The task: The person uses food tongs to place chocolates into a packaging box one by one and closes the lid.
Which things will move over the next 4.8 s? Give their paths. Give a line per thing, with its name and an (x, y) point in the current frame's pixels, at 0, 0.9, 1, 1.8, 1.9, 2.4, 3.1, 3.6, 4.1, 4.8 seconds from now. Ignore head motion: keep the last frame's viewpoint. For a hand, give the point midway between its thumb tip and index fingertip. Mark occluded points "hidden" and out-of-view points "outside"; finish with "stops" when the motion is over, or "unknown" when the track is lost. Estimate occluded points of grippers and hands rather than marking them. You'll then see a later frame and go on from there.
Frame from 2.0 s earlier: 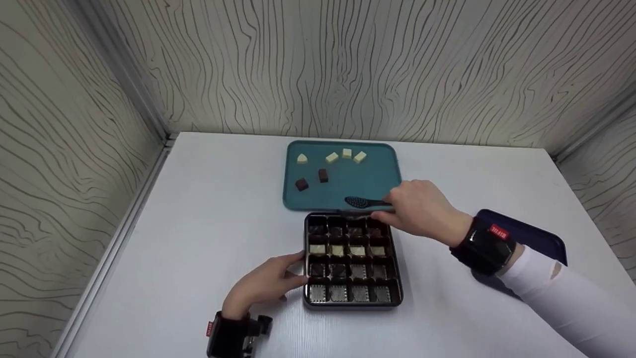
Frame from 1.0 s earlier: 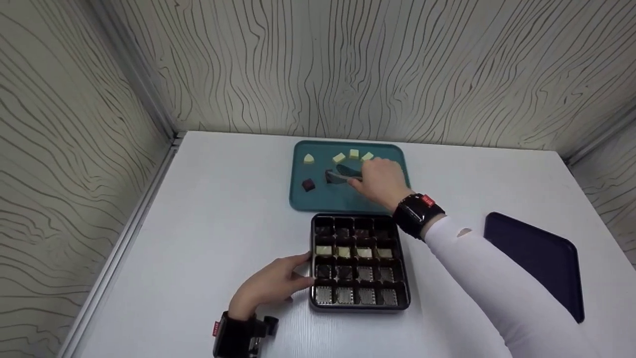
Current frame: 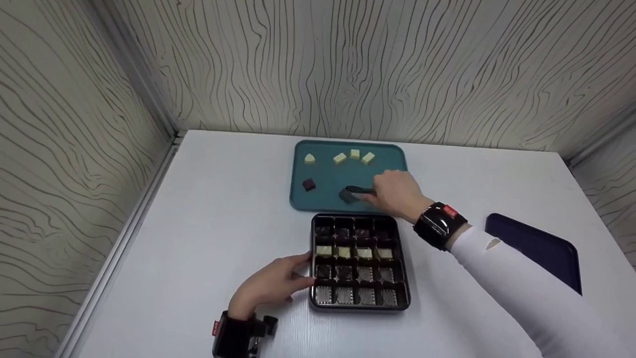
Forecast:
black and steel food tongs: (358, 193) (367, 197) (367, 198) (394, 222) (394, 232) (393, 259) (375, 264) (379, 262) (383, 260) (387, 219)
brown chocolate piece: (345, 195) (353, 200) (353, 201) (368, 221) (366, 234) (369, 263) (368, 272) stops
right hand: (380, 206) (390, 208) (392, 209) (423, 241) (425, 249) (421, 273) (401, 273) (392, 275) (415, 273) (410, 239)

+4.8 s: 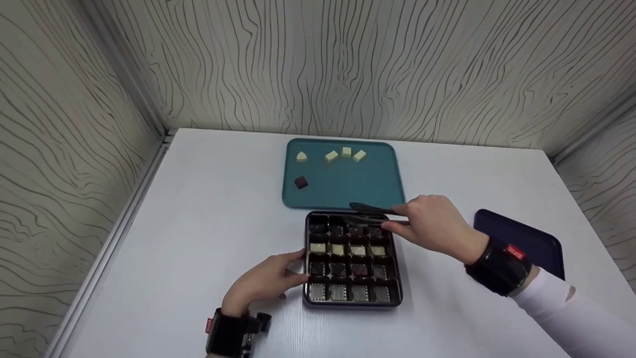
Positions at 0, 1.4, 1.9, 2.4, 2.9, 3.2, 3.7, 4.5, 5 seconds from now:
black and steel food tongs: (378, 215) (313, 184) (355, 191) (375, 194) (375, 194) (386, 194) (411, 233) (402, 259) (391, 264)
dark square chocolate piece: (301, 182) (301, 183) (340, 193) (359, 197) (360, 197) (366, 196) (383, 236) (382, 266) (380, 268)
right hand: (400, 234) (335, 199) (377, 204) (400, 205) (399, 204) (412, 212) (436, 251) (427, 271) (413, 271)

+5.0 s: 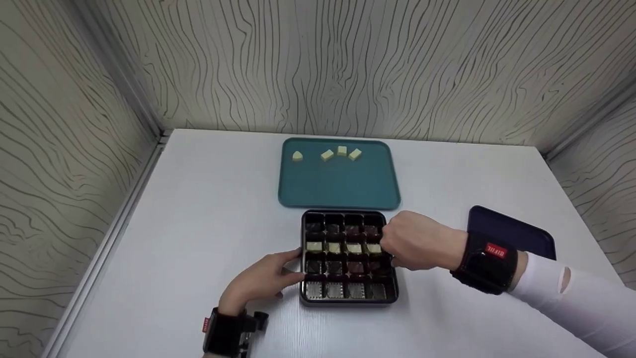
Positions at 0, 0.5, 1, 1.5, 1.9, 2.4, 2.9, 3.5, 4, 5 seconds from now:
black and steel food tongs: (387, 261) (387, 260) (401, 244) (396, 186) (382, 161) (372, 154) (371, 181) (382, 192) (386, 194) (364, 190)
white chocolate piece: (355, 154) (355, 154) (355, 154) (355, 154) (355, 154) (356, 152) (352, 178) (359, 185) (356, 187) (345, 186)
right hand: (409, 268) (409, 268) (425, 256) (416, 204) (400, 179) (390, 170) (393, 197) (400, 209) (403, 210) (385, 205)

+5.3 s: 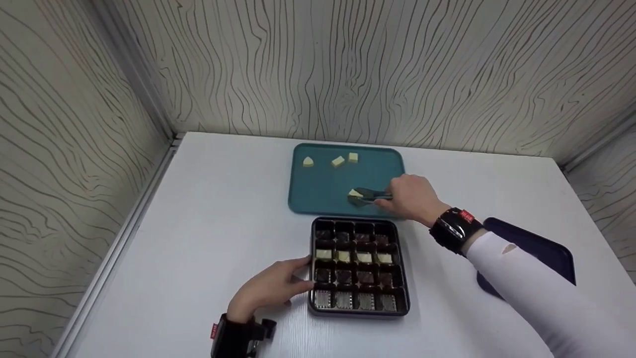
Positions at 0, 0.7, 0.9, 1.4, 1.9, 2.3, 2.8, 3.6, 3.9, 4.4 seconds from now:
black and steel food tongs: (374, 197) (372, 197) (373, 218) (356, 282) (345, 291) (338, 293) (326, 296) (339, 291) (373, 269) hidden
white chocolate piece: (355, 194) (348, 194) (345, 215) (328, 284) (324, 293) (322, 295) stops
left hand: (323, 279) (323, 279) (322, 279) (322, 276) (322, 260) (322, 258) stops
right hand: (396, 211) (397, 215) (401, 235) (388, 296) (376, 302) (367, 299) (348, 296) (371, 296) (403, 283) unknown

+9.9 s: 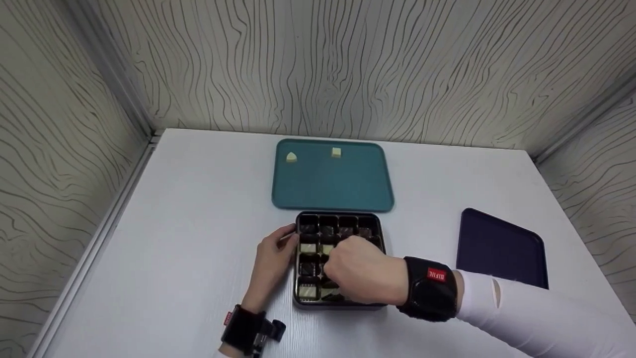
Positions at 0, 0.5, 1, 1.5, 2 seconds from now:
black and steel food tongs: (331, 287) (333, 284) (367, 219) (374, 168) hidden
right hand: (355, 289) (361, 290) (391, 237) (394, 189) unknown

